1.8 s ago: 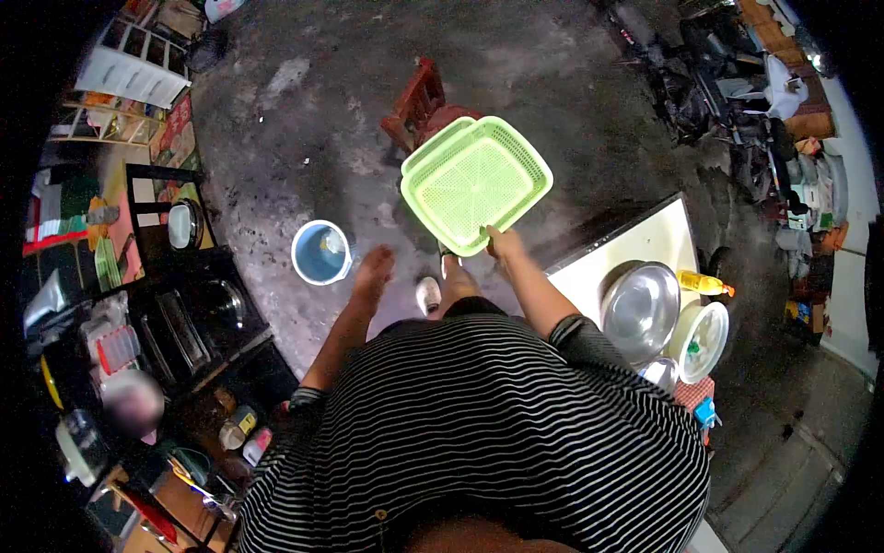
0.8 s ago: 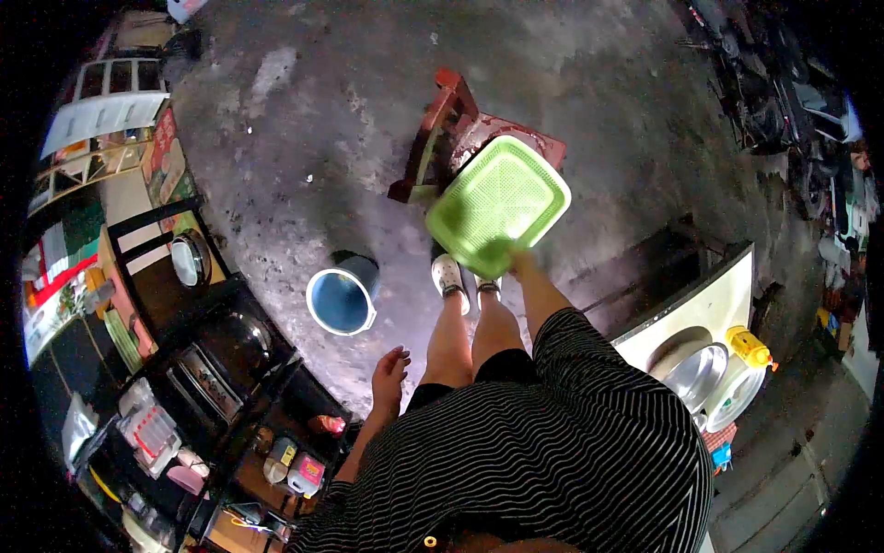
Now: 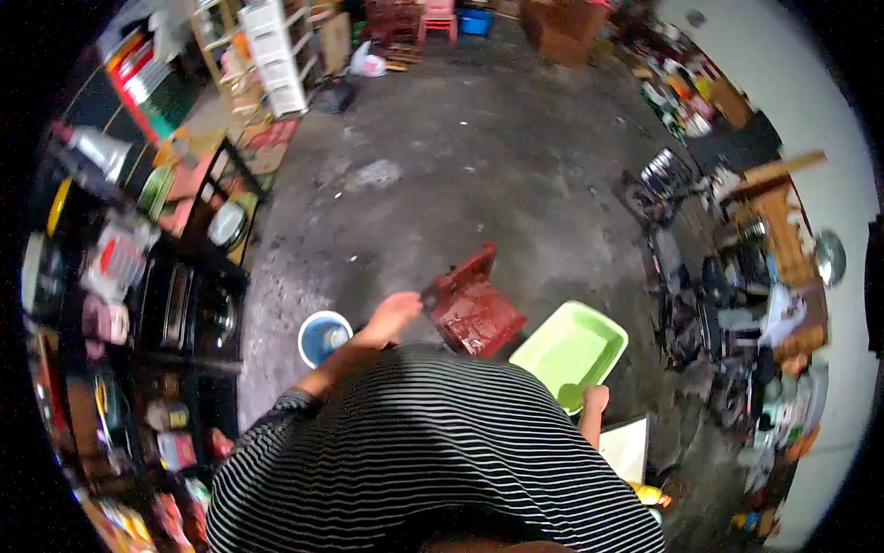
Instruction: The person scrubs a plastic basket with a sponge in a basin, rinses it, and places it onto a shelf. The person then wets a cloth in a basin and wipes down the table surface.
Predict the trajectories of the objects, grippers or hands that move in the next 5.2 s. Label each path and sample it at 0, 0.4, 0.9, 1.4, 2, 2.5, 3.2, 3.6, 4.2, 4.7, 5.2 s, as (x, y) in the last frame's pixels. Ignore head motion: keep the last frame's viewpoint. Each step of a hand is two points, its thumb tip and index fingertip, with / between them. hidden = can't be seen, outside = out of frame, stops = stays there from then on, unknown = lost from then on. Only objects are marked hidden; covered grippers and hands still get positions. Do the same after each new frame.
green plastic basket set (nested): (569, 355) (431, 225) (292, 189) (268, 150) (237, 154) (226, 174) (220, 216) (221, 222) (212, 223) (212, 223) hidden
left hand: (415, 305)/(416, 294) (370, 271)/(367, 256) (291, 255)/(290, 248) (272, 202)/(270, 207) (243, 182)/(237, 192) (240, 205)/(238, 221) (296, 188)/(299, 199) (301, 193)/(303, 202) (306, 231)/(306, 234) (397, 198)/(393, 205) (411, 203)/(407, 217)
right hand: (589, 385)/(591, 391) (515, 255)/(516, 252) (357, 199)/(359, 204) (317, 144)/(329, 149) (273, 153)/(275, 163) (257, 161)/(261, 165) (230, 209)/(232, 216) (230, 214)/(233, 224) (263, 224)/(271, 222) (229, 222)/(231, 219) (233, 269)/(235, 265)

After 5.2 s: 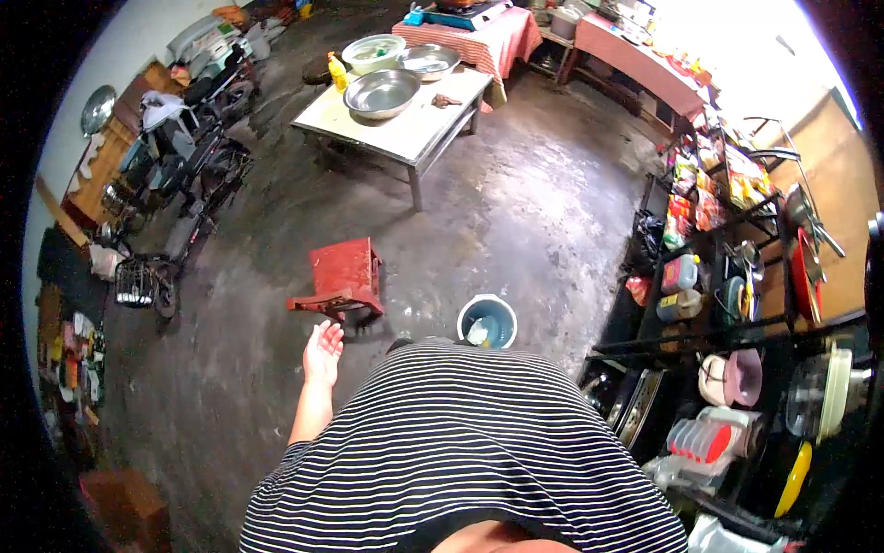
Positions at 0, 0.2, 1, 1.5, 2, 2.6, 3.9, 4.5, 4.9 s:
left hand: (314, 326)/(328, 321) (293, 316)/(306, 310) (277, 154)/(287, 154) (268, 151)/(275, 150) (250, 166)/(255, 167) (229, 128)/(236, 129) (356, 104)/(359, 110) (426, 121)/(423, 112) (426, 123)/(422, 114)
right hand: (551, 408)/(549, 415) (549, 369)/(548, 378) (507, 237)/(509, 248) (513, 195)/(520, 202) (464, 118)/(466, 121) (400, 106)/(403, 108) (450, 104)/(451, 100) (459, 87)/(459, 86) (443, 100)/(446, 97)

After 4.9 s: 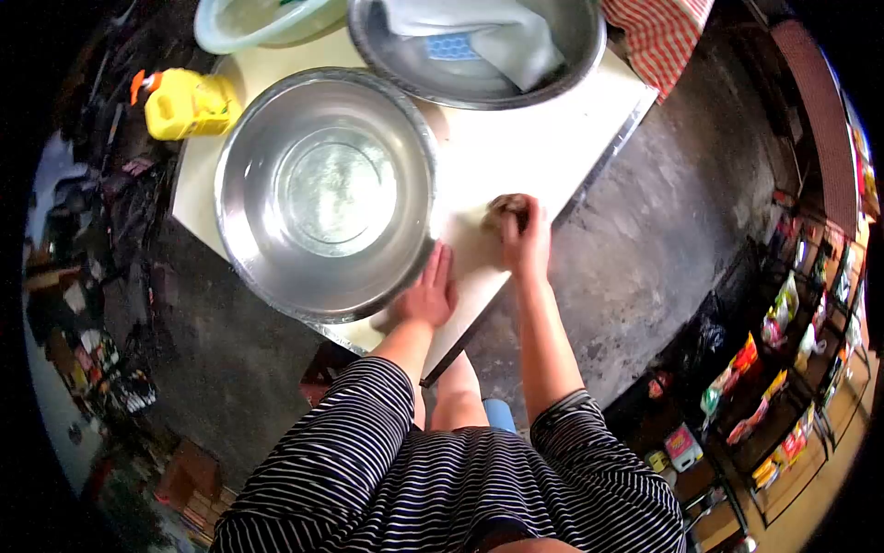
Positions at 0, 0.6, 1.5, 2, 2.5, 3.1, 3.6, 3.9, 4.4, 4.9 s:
brown cloth: (507, 213) (344, 190) (327, 230) (308, 220) (302, 260) (297, 286) (300, 269) (310, 288) (351, 277) (468, 332)
left hand: (451, 286)/(444, 247) (432, 327)/(437, 314) (282, 222)/(301, 215) (281, 235)/(277, 241) (273, 249)/(298, 234) (263, 252)/(278, 241) (276, 289)/(277, 284) (333, 357)/(318, 338) (417, 311)/(397, 307) (425, 341)/(420, 317)
right hand: (510, 215)/(521, 199) (366, 217)/(344, 178) (329, 199)/(350, 210) (328, 214)/(330, 190) (275, 231)/(295, 203) (263, 300)/(264, 290) (298, 233)/(292, 251) (293, 280)/(294, 290) (309, 278)/(315, 286) (484, 316)/(488, 295)

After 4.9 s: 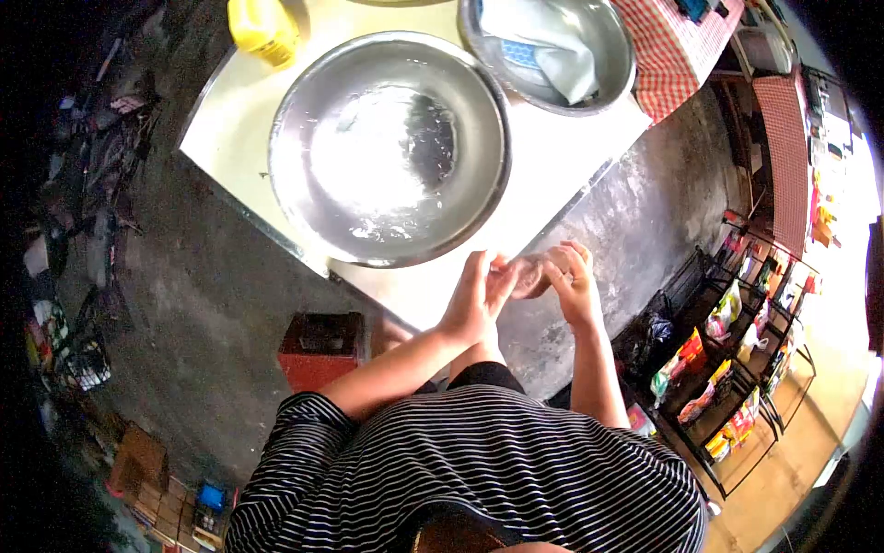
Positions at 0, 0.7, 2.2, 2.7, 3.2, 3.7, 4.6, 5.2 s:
brown cloth: (528, 275) (544, 142) (599, 133) (560, 147) (457, 258) (308, 240) (253, 227) (287, 219)
left hand: (510, 275)/(504, 257) (477, 221)/(464, 195) (471, 229)/(464, 200) (472, 232)/(463, 206) (421, 330)/(424, 316) (375, 376)/(368, 365) (353, 395)/(342, 385) (311, 407)/(306, 400)
right hand: (545, 262)/(547, 246) (536, 159)/(535, 138) (581, 164)/(590, 139) (544, 153)/(569, 133) (444, 275)/(448, 244) (301, 266)/(303, 235) (266, 246)/(247, 238) (288, 238)/(275, 215)

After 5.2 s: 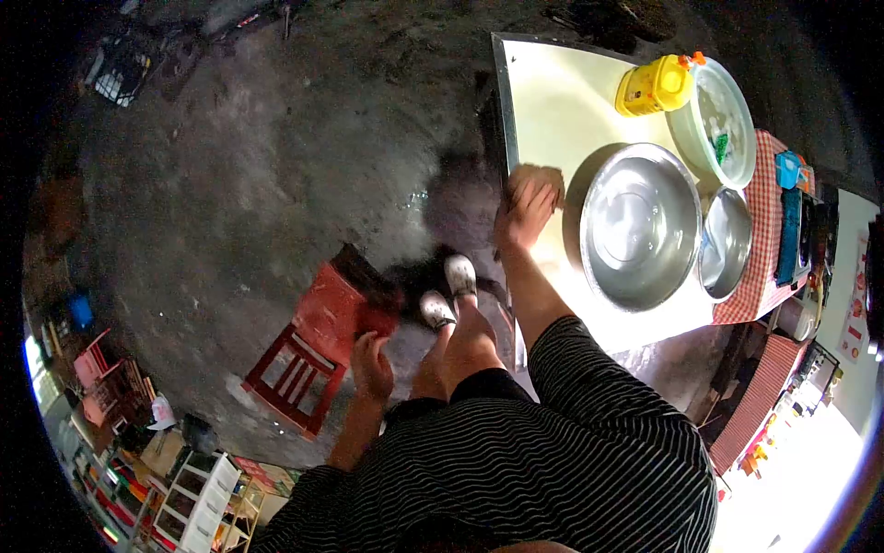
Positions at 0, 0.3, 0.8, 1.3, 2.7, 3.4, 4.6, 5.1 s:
brown cloth: (533, 191) (549, 107) (504, 41) (564, 143) (657, 149) (645, 74) (629, 93) (557, 115)
yellow dish soap pump bottle: (655, 86) (655, 86) (655, 86) (655, 86) (658, 43) outside outside (613, 7)
left hand: (379, 348)/(382, 338) (364, 300)/(367, 288) (378, 162)/(390, 149) (511, 52)/(522, 34) (662, 29)/(656, 30) outside outside outside
right hand: (509, 199)/(534, 179) (544, 89)/(573, 96) (495, 47)/(498, 33) (543, 148)/(566, 145) (652, 139)/(665, 153) (645, 76)/(652, 65) (607, 74)/(622, 76) (530, 131)/(542, 118)

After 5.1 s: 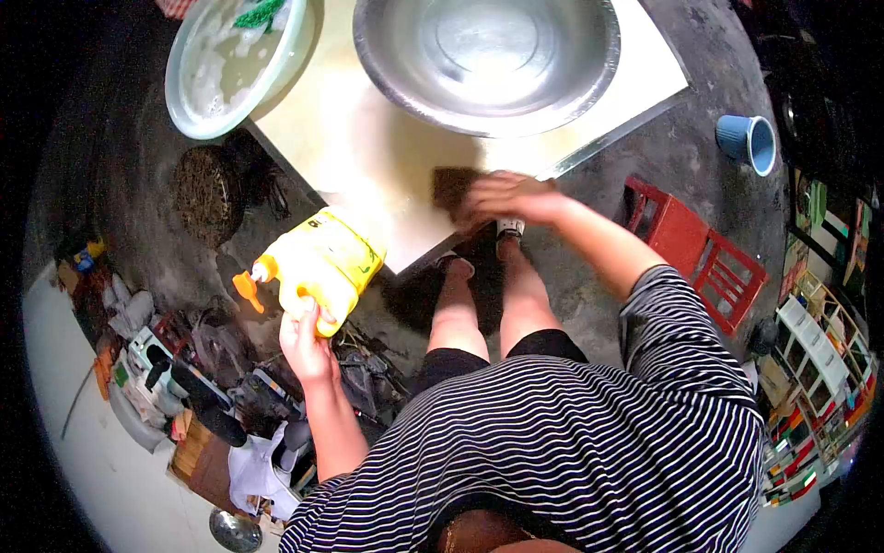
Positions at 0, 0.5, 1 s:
brown cloth: (463, 194) (567, 155) (493, 173)
yellow dish soap pump bottle: (323, 265) (360, 219) (355, 212)
left hand: (309, 301)/(311, 293) (355, 241)/(359, 241) (359, 234)/(367, 233)
right hand: (501, 210)/(481, 207) (572, 186)/(566, 174) (507, 193)/(500, 170)

